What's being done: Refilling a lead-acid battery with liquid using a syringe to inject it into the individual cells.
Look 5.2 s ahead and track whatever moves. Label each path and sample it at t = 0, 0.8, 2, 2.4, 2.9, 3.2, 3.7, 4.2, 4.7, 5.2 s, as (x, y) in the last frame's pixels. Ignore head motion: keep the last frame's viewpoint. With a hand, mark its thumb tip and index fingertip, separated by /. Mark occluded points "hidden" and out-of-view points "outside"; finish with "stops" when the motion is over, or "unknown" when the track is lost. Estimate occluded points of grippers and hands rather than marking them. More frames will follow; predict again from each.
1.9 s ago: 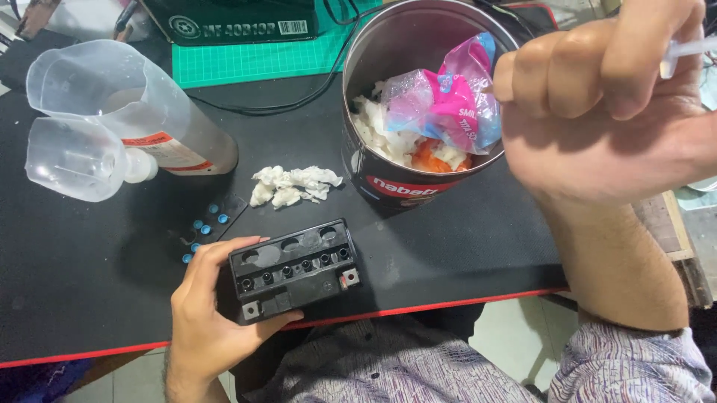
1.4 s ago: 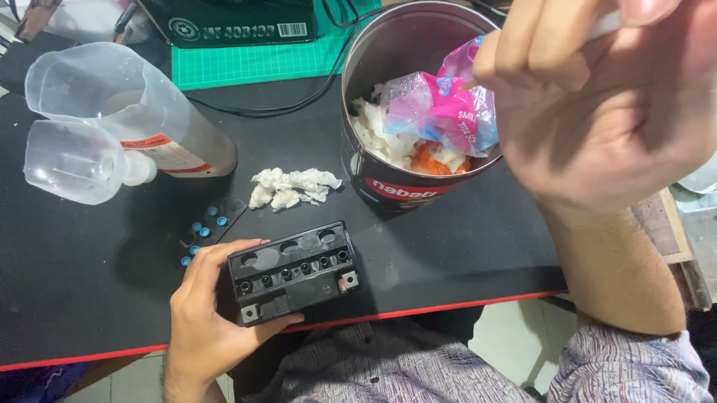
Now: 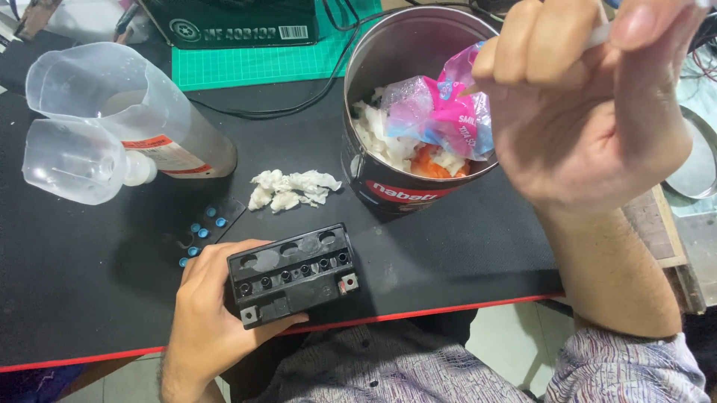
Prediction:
small clear plastic syringe: (594, 39) (629, 90) (606, 63) (621, 82) (641, 83) (639, 67) (622, 93) (444, 265) (350, 232) (345, 233)
right hand: (655, 29)/(611, 53) (697, 69)/(614, 116) (713, 47)/(618, 85) outside/(641, 87) outside/(661, 90) outside/(667, 83) (702, 105)/(642, 112) (505, 322)/(507, 313) (345, 248)/(345, 244) (339, 252)/(337, 244)

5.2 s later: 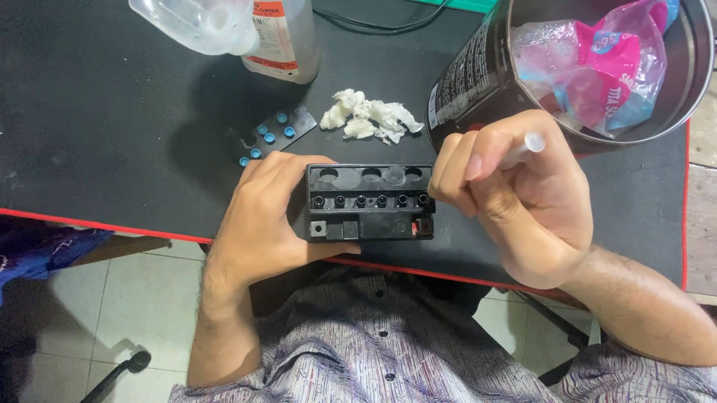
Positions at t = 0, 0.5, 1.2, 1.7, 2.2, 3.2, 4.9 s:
small clear plastic syringe: (499, 163) (499, 161) (480, 175) (465, 187) (465, 197) (463, 215) (475, 210)
left hand: (359, 252)/(332, 169) (359, 249)/(332, 170) (360, 251)/(332, 170) (346, 279)/(322, 144) (416, 343)/(472, 198) (503, 134)/(496, 180) (469, 118)/(526, 125)
right hand: (487, 183)/(479, 175) (483, 177)/(476, 177) (481, 183)/(464, 189) (496, 185)/(444, 200) (508, 221)/(465, 164) (474, 188)/(467, 186) (475, 192)/(467, 188)

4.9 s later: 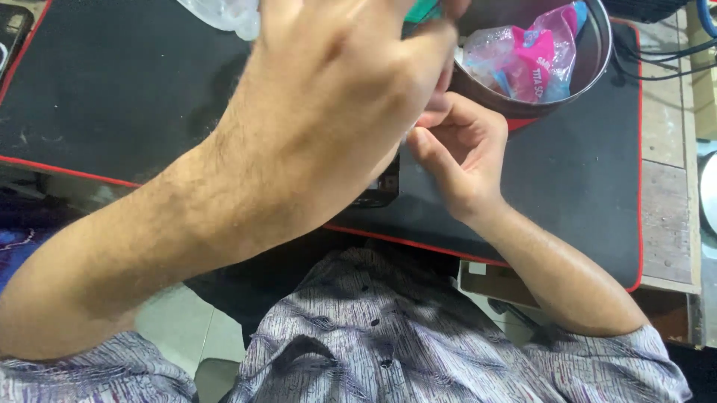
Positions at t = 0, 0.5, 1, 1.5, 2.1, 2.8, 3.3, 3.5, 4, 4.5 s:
small clear plastic syringe: (408, 135) (410, 131) (412, 126) (408, 122) (408, 121) (407, 120) (414, 125) (407, 127) (410, 124) (412, 121)
left hand: (386, 48)/(411, 39) (386, 79)/(394, 86) (370, 68)/(375, 89) (405, 57)/(393, 89) (428, 67)/(371, 104) (419, 55)/(398, 79) (402, 96)/(394, 112) (407, 103)/(394, 109) (403, 103)/(392, 104) (405, 96)/(390, 104)
right hand: (416, 132)/(415, 136) (415, 133)/(413, 137) (429, 129)/(404, 119) (415, 130)/(395, 129) (417, 130)/(410, 149) (413, 132)/(391, 119) (415, 130)/(398, 144) (414, 129)/(389, 134) (414, 129)/(410, 160) (414, 130)/(401, 144)

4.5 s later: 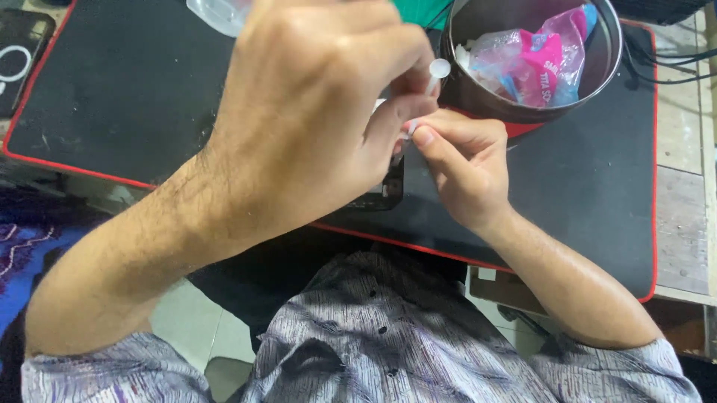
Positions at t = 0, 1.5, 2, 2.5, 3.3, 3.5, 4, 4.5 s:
left hand: (406, 101)/(391, 108) (409, 111)/(399, 110) (413, 88)/(400, 109) (416, 103)/(401, 104) (421, 99)/(395, 106) (412, 96)/(392, 107) (416, 89)/(401, 104) (418, 106)/(399, 109)
right hand: (416, 134)/(404, 148) (414, 135)/(393, 150) (414, 132)/(414, 159) (415, 133)/(401, 147) (415, 134)/(390, 140) (415, 135)/(393, 136) (416, 131)/(398, 150) (419, 134)/(395, 129)

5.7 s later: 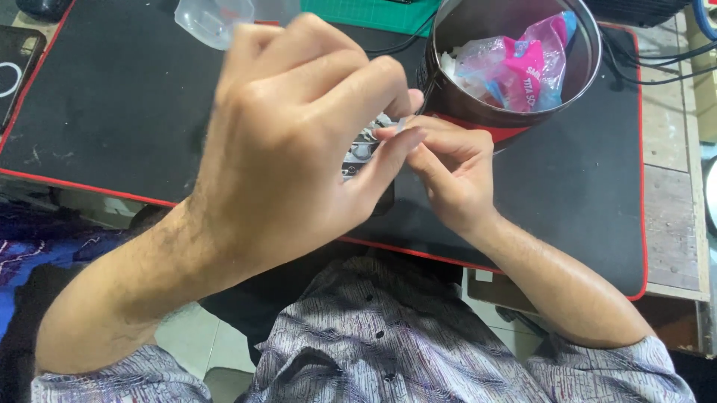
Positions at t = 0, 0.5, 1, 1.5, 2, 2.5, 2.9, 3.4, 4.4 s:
small clear plastic syringe: (398, 132) (407, 130) (414, 131) (406, 125) (405, 116) (405, 116) (399, 127) (613, 81) (657, 1)
left hand: (411, 110)/(391, 116) (401, 76)/(425, 73) (399, 81)/(427, 67) (203, 254)/(100, 177) (400, 364)/(434, 326) outside/(441, 341) (322, 212)/(252, 160) (313, 197)/(266, 140) (303, 187)/(274, 126)
right hand: (408, 143)/(381, 135) (408, 140)/(405, 168) (408, 139)/(416, 176) (414, 144)/(380, 128) (431, 305)/(420, 266) (585, 335)/(609, 225) (379, 146)/(372, 113) outside/(627, 113) outside

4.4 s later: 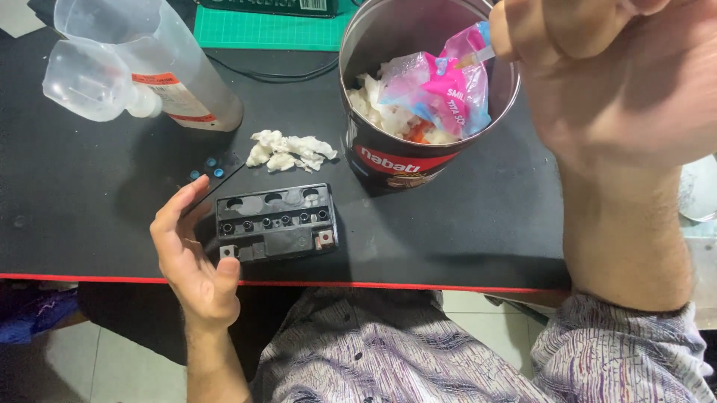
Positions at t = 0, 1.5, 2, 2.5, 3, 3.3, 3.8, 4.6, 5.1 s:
small clear plastic syringe: (560, 25) (581, 4) (581, 2) outside (581, 6) hidden hidden outside outside
right hand: outside/(646, 20) outside/(672, 14) outside/(662, 4) outside/(632, 1) outside/(527, 55) outside/(587, 27) (673, 10)/(622, 19) outside outside

